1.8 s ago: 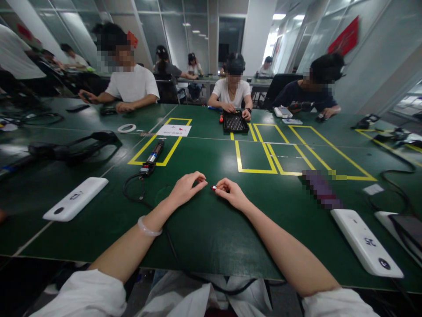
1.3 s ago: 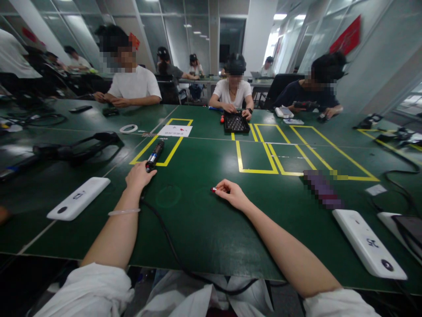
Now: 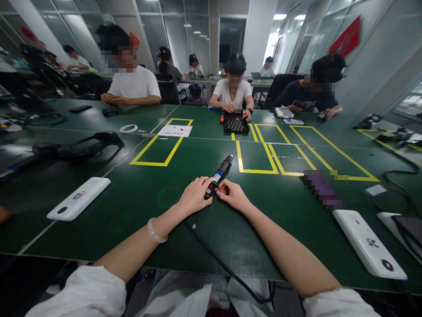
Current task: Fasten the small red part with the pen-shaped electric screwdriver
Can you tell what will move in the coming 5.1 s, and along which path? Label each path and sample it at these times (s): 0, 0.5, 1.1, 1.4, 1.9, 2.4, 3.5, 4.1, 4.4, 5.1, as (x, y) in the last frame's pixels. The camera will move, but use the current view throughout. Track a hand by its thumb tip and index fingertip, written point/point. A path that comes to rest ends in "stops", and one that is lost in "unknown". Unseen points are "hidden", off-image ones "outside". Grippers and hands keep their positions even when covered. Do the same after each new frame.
black pen-shaped electric screwdriver: (218, 176) (219, 176) (218, 172) (200, 163) (163, 157) (161, 155) stops
left hand: (210, 197)/(215, 179) (215, 198)/(216, 179) (213, 190)/(213, 174) (198, 179)/(194, 166) (166, 169)/(158, 162) (162, 171)/(157, 166) (216, 194)/(216, 190) (215, 192)/(217, 188) (217, 194)/(219, 188) (189, 172)/(188, 164)

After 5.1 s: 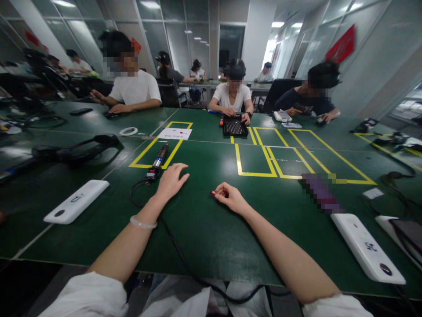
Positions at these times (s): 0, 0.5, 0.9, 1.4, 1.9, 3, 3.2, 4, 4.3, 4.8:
black pen-shaped electric screwdriver: (158, 162) (159, 161) (177, 164) (214, 177) (217, 178) (183, 162) (168, 160) (160, 159) stops
left hand: (188, 175)/(188, 168) (160, 178)/(154, 169) (178, 180)/(173, 171) (208, 197)/(210, 181) (212, 199)/(212, 182) (182, 176)/(177, 167) (169, 173)/(162, 166) (160, 173)/(155, 170) (158, 171)/(154, 170) (210, 191)/(212, 187)

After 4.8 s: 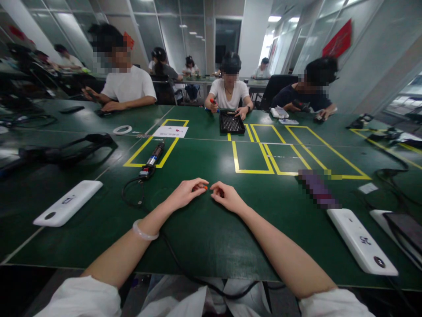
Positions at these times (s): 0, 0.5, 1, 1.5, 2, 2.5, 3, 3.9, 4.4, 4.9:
black pen-shaped electric screwdriver: (154, 158) (154, 158) (154, 158) (154, 158) (154, 158) (151, 159) (170, 163) (210, 179) (212, 176) (177, 160)
left hand: (206, 190)/(208, 185) (208, 196)/(215, 182) (210, 195)/(213, 187) (210, 197)/(212, 192) (200, 183)/(202, 178) (154, 174)/(147, 166) (173, 179)/(167, 168) (209, 200)/(209, 183) (209, 194)/(209, 178) (177, 174)/(172, 164)

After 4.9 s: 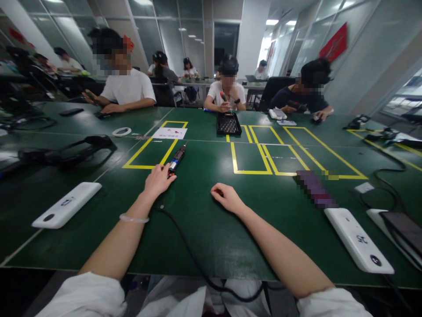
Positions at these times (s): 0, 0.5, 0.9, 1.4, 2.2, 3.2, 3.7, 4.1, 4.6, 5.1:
black pen-shaped electric screwdriver: (175, 161) (147, 159) (145, 159) (139, 161) (139, 161) (139, 161) (139, 161) (142, 162) (169, 166) (205, 177)
left hand: (175, 175)/(171, 166) (150, 172)/(143, 164) (147, 170)/(143, 170) (201, 190)/(205, 184) (206, 192)/(211, 185) (207, 194)/(207, 192) (166, 173)/(158, 161) (150, 176)/(142, 168) (174, 182)/(169, 169) (204, 199)/(207, 180)

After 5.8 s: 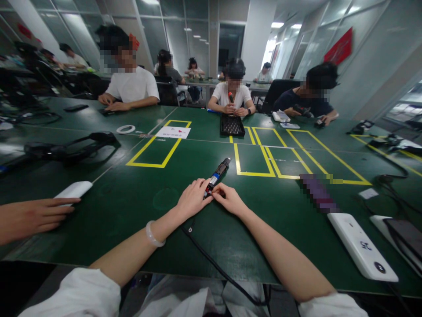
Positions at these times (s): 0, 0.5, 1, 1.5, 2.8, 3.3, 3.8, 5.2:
black pen-shaped electric screwdriver: (216, 176) (203, 168) (159, 157) (153, 157) (149, 159) (149, 159) (149, 159) (160, 159)
left hand: (212, 196)/(212, 180) (197, 184)/(196, 170) (158, 171)/(153, 161) (151, 171)/(145, 166) (211, 194)/(210, 195) (212, 196)/(213, 194) (212, 196)/(213, 193) (164, 174)/(157, 169)

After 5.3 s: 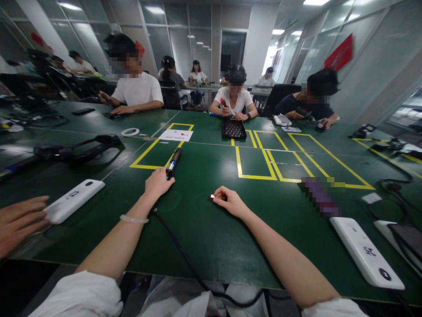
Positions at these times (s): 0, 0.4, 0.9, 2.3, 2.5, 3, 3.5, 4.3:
black pen-shaped electric screwdriver: (173, 164) (209, 175) (218, 180) (203, 169) (183, 164) (160, 159) (159, 158) (157, 162)
left hand: (174, 178)/(168, 171) (204, 193)/(203, 179) (211, 199)/(213, 183) (198, 186)/(195, 174) (182, 178)/(178, 168) (159, 171)/(154, 164) (157, 170)/(153, 170) (213, 198)/(214, 195)

